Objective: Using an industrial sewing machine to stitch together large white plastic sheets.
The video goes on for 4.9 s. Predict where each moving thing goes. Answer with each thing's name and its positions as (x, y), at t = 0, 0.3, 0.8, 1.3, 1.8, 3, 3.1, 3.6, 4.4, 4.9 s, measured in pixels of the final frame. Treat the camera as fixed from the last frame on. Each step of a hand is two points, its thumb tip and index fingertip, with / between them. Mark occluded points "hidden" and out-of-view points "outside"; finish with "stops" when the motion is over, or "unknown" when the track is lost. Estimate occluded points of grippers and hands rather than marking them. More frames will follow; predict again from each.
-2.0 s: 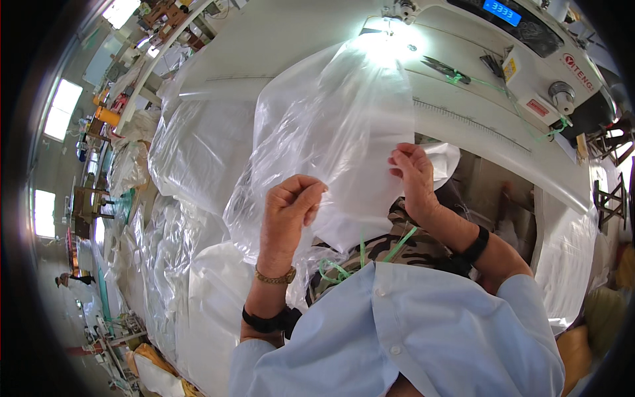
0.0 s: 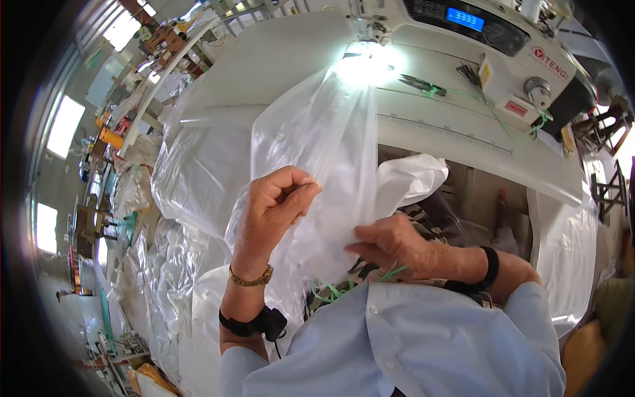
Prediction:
large white translucent plastic sheet: (313, 164) (301, 163) (298, 169) (298, 164) (255, 137) (277, 182) (283, 177) (295, 143) (286, 118) (296, 149)
left hand: (318, 187)/(315, 195) (336, 202)/(334, 207) (318, 205)/(322, 204) (271, 176)/(267, 180) (286, 210)/(287, 205) (325, 228)/(320, 199) (339, 228)/(340, 204) (345, 196)/(346, 188) (367, 106)/(363, 100) (324, 276)/(307, 256)
right hand: (357, 238)/(358, 228) (326, 264)/(324, 249) (322, 275)/(306, 264) (315, 196)/(316, 152) (252, 221)/(233, 194) (357, 92)/(354, 85) (360, 88)/(362, 78) (356, 118)/(356, 78) (374, 96)/(361, 77) (378, 105)/(368, 80)

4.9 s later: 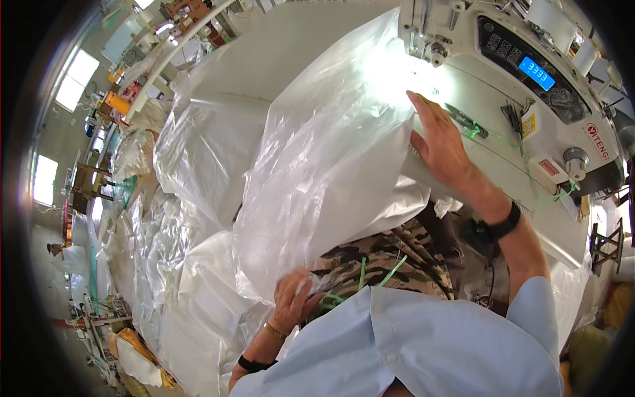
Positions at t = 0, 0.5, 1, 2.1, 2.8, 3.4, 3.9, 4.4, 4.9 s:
large white translucent plastic sheet: (317, 164) (318, 168) (323, 167) (236, 133) (294, 150) (278, 168) (294, 164) (290, 174) (291, 174)
left hand: (324, 294)/(310, 274) (302, 300)/(303, 298) (281, 276)/(263, 253) (191, 222)/(188, 219) (214, 184)/(193, 153) (229, 214)/(236, 223) (224, 206)/(221, 215) (347, 237)/(338, 224) (355, 234)/(353, 237)
right hand: (415, 133)/(411, 103) (359, 197)/(361, 181) (357, 265)/(347, 235) (368, 259)/(365, 253) (369, 248)/(381, 248) (339, 231)/(336, 219) (311, 251)/(302, 255) (321, 261)/(319, 263) (379, 238)/(383, 227)

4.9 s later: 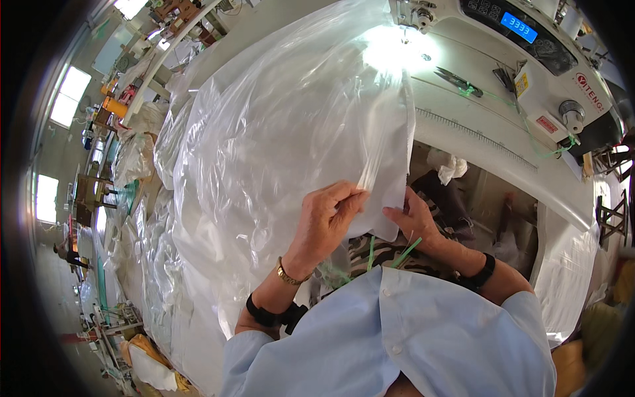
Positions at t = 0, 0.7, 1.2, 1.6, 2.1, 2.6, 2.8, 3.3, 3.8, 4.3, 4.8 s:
large white translucent plastic sheet: (293, 144) (277, 154) (278, 153) (275, 119) (282, 150) (293, 123) (296, 117) (311, 78) (308, 65) (308, 86) (288, 122)
left hand: (360, 195)/(359, 199) (357, 206)/(363, 201) (341, 198)/(337, 202) (326, 184)/(328, 178) (348, 220)/(353, 203) (341, 218)/(343, 194) (339, 217)/(351, 193) (357, 166)/(365, 160) (379, 84)/(375, 91) (388, 152)/(387, 116) (282, 254)/(286, 248)
right hand: (385, 205)/(389, 194) (355, 258)/(364, 251) (356, 240)/(358, 227) (290, 193)/(287, 184) (396, 159)/(395, 151) (386, 106)/(379, 91) (380, 101)/(381, 77) (377, 101)/(378, 67) (385, 95)/(385, 63) (406, 83)/(405, 50) (413, 177)/(411, 158)

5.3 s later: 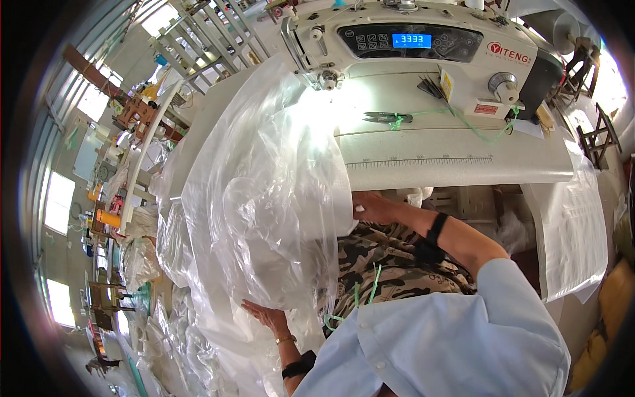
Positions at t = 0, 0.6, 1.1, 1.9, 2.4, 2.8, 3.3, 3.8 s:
large white translucent plastic sheet: (268, 194) (291, 205) (228, 194) (259, 204) (265, 215) (262, 213) (269, 207) (261, 214)
left hand: (279, 298)/(243, 298) (273, 285)/(251, 285) (189, 274)/(178, 269) (287, 245)/(274, 226) (252, 290)/(245, 274) (302, 243)/(296, 244) (316, 248)/(318, 253) (339, 254)/(339, 252)
right hand: (348, 217)/(346, 213) (419, 287)/(395, 275) (352, 293)/(330, 296) (360, 293)/(351, 296) (357, 290)/(351, 289) (366, 258)/(366, 255) (366, 239)/(370, 235) (350, 290)/(356, 284)

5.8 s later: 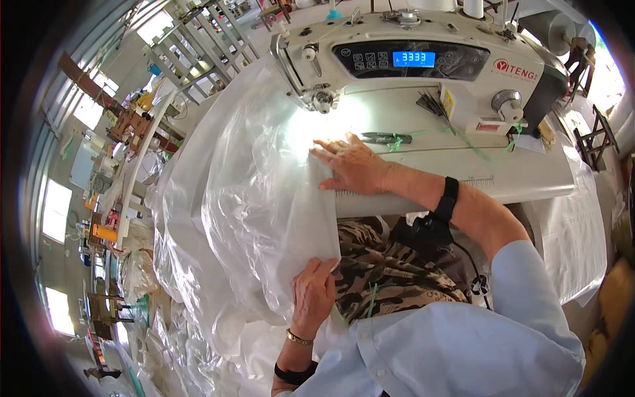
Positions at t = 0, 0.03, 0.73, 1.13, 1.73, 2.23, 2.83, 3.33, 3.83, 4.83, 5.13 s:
large white translucent plastic sheet: (253, 198) (254, 195) (248, 180) (262, 201) (276, 224) (268, 216) (264, 234) (266, 233) (246, 205) (252, 234) (251, 219)
left hand: (327, 274)/(334, 261) (327, 270)/(334, 258) (316, 164)/(319, 164) (326, 237)/(307, 212) (316, 251)/(308, 244) (329, 248)/(323, 244) (357, 266)/(357, 263) (364, 266)/(353, 269) (296, 258)/(295, 256) (315, 286)/(312, 267) (317, 283)/(324, 262)
right hand: (321, 189)/(315, 147) (321, 191)/(315, 148) (328, 168)/(318, 146) (324, 147)/(319, 127) (401, 213)/(407, 185) (421, 199)/(422, 178) (366, 266)/(372, 268) (363, 287)/(366, 283) (295, 268)/(288, 260) (326, 191)/(327, 186) (322, 180)/(316, 170)

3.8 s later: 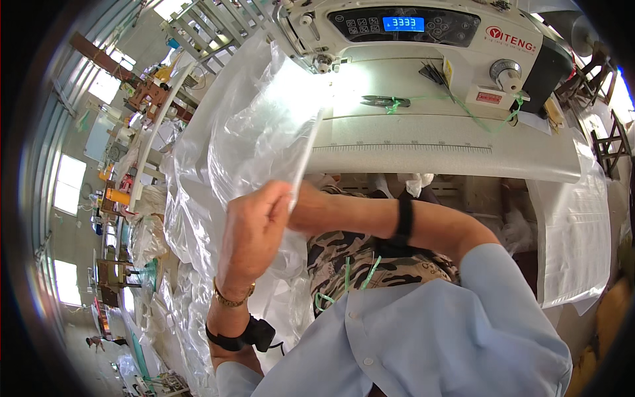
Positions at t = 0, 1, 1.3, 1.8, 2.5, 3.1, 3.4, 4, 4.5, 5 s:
large white translucent plastic sheet: (248, 154) (252, 184) (253, 170) (255, 145) (253, 137) (234, 130) (236, 140) (234, 138) (228, 138) (224, 138)
left hand: (283, 198)/(284, 198) (306, 238)/(304, 218) (310, 236)/(318, 216) (314, 187)/(320, 175) (345, 156)/(343, 140) (186, 198)/(181, 195) (318, 185)/(323, 177) (338, 149)/(333, 136) (324, 132)/(321, 134) (310, 107)/(304, 115)
right hand: (291, 222)/(286, 214) (326, 148)/(327, 144) (323, 138)/(319, 129) (331, 129)/(325, 111) (337, 130)/(331, 125) (349, 137)/(341, 140) (349, 138)/(339, 141) (347, 124)/(344, 124) (347, 126)/(346, 120) (340, 109)/(335, 96)

